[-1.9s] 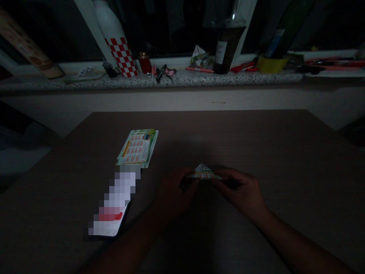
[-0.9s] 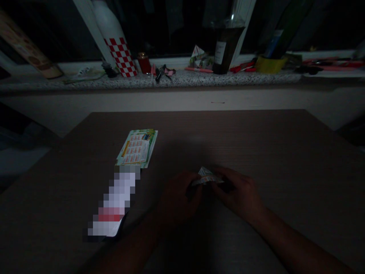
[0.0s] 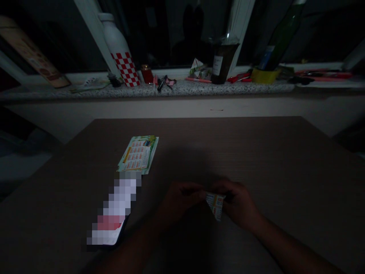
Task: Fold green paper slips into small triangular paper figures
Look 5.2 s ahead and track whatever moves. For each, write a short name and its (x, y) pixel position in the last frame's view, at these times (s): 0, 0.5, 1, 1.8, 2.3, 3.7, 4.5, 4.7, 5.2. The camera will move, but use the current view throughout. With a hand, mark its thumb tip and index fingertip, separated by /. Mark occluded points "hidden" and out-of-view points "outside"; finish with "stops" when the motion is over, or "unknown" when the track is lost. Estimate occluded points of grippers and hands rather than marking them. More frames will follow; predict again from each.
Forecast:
small folded green printed paper: (216, 204) (218, 204) (209, 187) (209, 189) (207, 183) (208, 192) (208, 193) (209, 191) (213, 201)
left hand: (207, 193)/(209, 194) (213, 205)/(213, 208) (202, 189)/(205, 193) (200, 196)/(206, 193) (198, 186)/(198, 184) (208, 193)/(208, 188) (207, 195)/(207, 189) (205, 196)/(206, 189) (206, 203)/(204, 205)
right hand: (214, 199)/(210, 197) (207, 202)/(214, 201) (213, 193)/(215, 181) (221, 198)/(216, 196) (217, 186)/(216, 182) (210, 195)/(209, 188) (212, 196)/(208, 189) (214, 195)/(210, 187) (220, 199)/(217, 201)

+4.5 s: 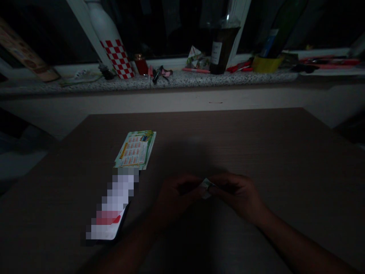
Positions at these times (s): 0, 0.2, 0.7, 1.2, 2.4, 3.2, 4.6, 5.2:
small folded green printed paper: (206, 188) (207, 186) (211, 195) (211, 195) (205, 194) (207, 201) (206, 179) (203, 187)
left hand: (205, 190)/(205, 184) (203, 190)/(204, 183) (204, 198)/(202, 200) (202, 197)/(197, 204) (198, 186)/(201, 188) (205, 198)/(203, 195) (204, 189)/(198, 188) (205, 194)/(201, 197)
right hand: (210, 191)/(206, 183) (212, 189)/(208, 181) (218, 193)/(215, 195) (219, 196)/(218, 199) (211, 196)/(209, 182) (207, 197)/(205, 195) (207, 187)/(207, 187) (206, 194)/(208, 199)

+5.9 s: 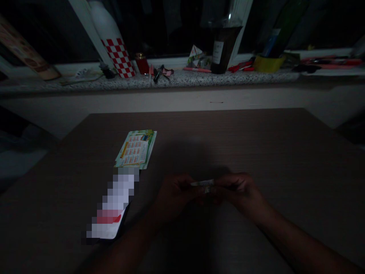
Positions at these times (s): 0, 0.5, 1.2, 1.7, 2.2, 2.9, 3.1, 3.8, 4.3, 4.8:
small folded green printed paper: (204, 185) (202, 183) (204, 187) (205, 191) (207, 192) (205, 189) (204, 190) (204, 197) (209, 190) (208, 183)
left hand: (205, 190)/(199, 193) (206, 192)/(201, 193) (207, 194)/(205, 193) (207, 195)/(207, 193) (209, 197)/(209, 193) (204, 185)/(202, 182) (202, 183)/(199, 185) (202, 186)/(197, 189) (205, 188)/(205, 187) (203, 188)/(202, 187)
right hand: (210, 190)/(208, 191) (209, 191)/(207, 188) (209, 188)/(208, 188) (209, 188)/(208, 189) (215, 186)/(211, 185) (210, 185)/(213, 189) (209, 186)/(209, 185) (207, 190)/(209, 189) (210, 185)/(210, 178) (214, 179)/(212, 178)

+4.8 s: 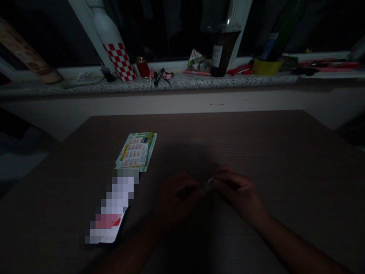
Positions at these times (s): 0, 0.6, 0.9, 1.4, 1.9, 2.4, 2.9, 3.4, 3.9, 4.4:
small folded green printed paper: (208, 186) (206, 180) (204, 182) (204, 184) (203, 186) (204, 188) (206, 191) (206, 196) (205, 186) hidden
left hand: (202, 191)/(202, 189) (203, 190)/(200, 177) (203, 190)/(203, 185) (204, 190)/(198, 194) (202, 189)/(197, 192) (201, 186)/(199, 186) (201, 185)/(200, 189) (202, 187)/(204, 187) (197, 189)/(200, 186) (204, 202)/(209, 202)
right hand: (213, 182)/(211, 181) (212, 187)/(211, 189) (208, 191)/(205, 186) (207, 190)/(207, 193) (208, 190)/(210, 192) (209, 187)/(210, 189) (209, 185)/(208, 184) (208, 186)/(206, 187) (215, 187)/(212, 185) (213, 202)/(212, 201)

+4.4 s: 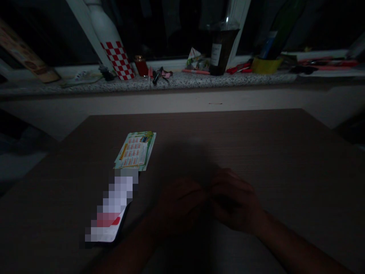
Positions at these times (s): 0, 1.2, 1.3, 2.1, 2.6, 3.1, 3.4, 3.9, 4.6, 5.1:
small folded green printed paper: hidden (204, 184) (206, 184) (205, 188) (212, 200) (211, 199) (210, 198) (209, 196) (207, 190) (209, 193)
left hand: (203, 200)/(208, 200) (192, 183)/(193, 181) (196, 188)/(195, 182) (202, 191)/(201, 188) (210, 199)/(211, 204) (207, 206)/(211, 203) (209, 208)/(210, 208) (201, 204)/(203, 195) (205, 191)/(203, 189) (207, 196)/(209, 196)
right hand: (212, 200)/(211, 199) (216, 190)/(216, 189) (217, 189)/(217, 188) (219, 190)/(219, 190) (217, 199)/(218, 203) (211, 205)/(213, 208) (212, 210)/(217, 216) (220, 201)/(221, 204) (217, 186)/(217, 190) (216, 196)/(213, 194)

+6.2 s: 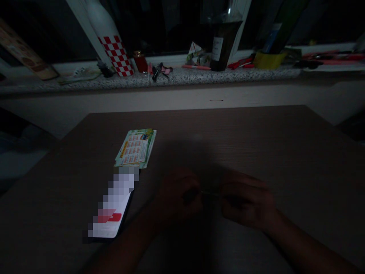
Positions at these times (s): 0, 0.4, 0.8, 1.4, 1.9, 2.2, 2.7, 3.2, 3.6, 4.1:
small folded green printed paper: (210, 194) (209, 193) (205, 186) (206, 192) (209, 198) (211, 202) (207, 192) (209, 186) (208, 186) (203, 183)
left hand: (199, 195)/(201, 195) (208, 195)/(208, 192) (203, 183)/(201, 181) (199, 188)/(199, 189) (208, 198)/(210, 201) (210, 199)/(212, 203) (201, 187)/(200, 189) (206, 192)/(205, 178) (199, 200)/(209, 181) (203, 196)/(202, 186)
right hand: (221, 197)/(220, 199) (216, 190)/(217, 192) (214, 185)/(213, 186) (215, 191)/(215, 193) (214, 198)/(213, 199) (216, 199)/(216, 201) (221, 191)/(223, 193) (216, 178)/(216, 172) (211, 176)/(203, 166) (213, 189)/(207, 184)

